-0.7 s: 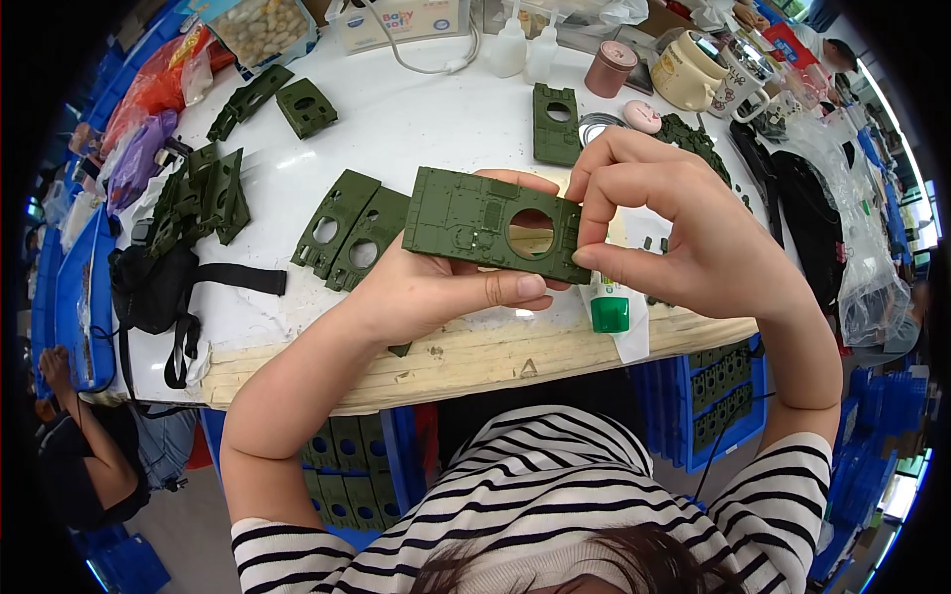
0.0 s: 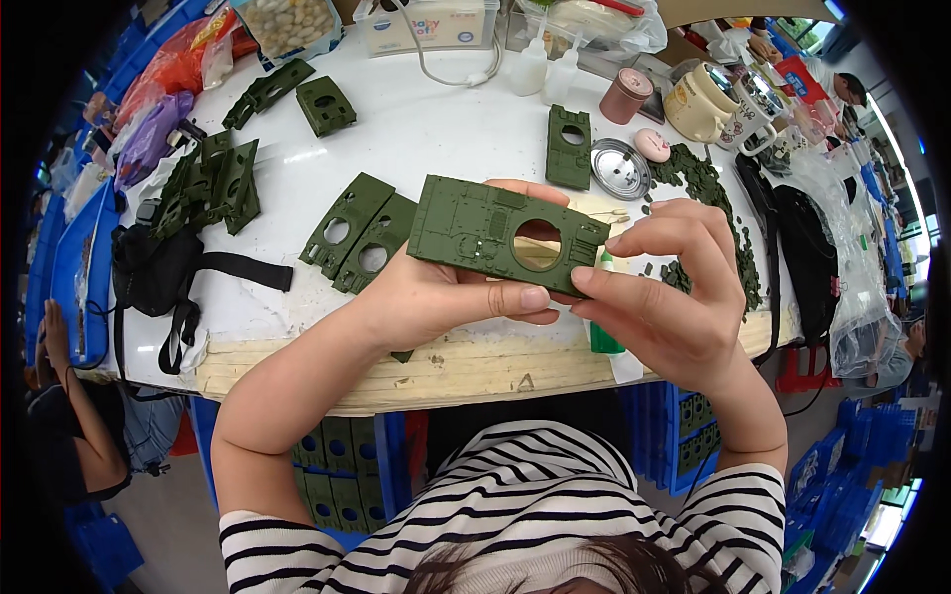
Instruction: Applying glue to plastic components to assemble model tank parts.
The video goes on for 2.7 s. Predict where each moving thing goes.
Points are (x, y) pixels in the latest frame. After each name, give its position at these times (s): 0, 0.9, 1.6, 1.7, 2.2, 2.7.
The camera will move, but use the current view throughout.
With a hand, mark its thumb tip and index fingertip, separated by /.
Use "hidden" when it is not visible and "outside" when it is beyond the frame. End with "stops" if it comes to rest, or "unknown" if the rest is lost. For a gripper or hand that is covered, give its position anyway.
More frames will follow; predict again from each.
green plastic tank hull: (505, 233) (504, 246) (484, 185) (408, 182) (283, 220) (293, 211)
left hand: (547, 299)/(555, 199) (528, 326)/(557, 211) (440, 169)/(487, 161) (370, 173)/(411, 161) (275, 202)/(277, 190) (286, 199)/(281, 182)
right hand: (595, 309)/(594, 273) (575, 336)/(615, 233) (522, 293)/(579, 221) (524, 307)/(576, 226) (557, 321)/(570, 280) (593, 339)/(601, 303)

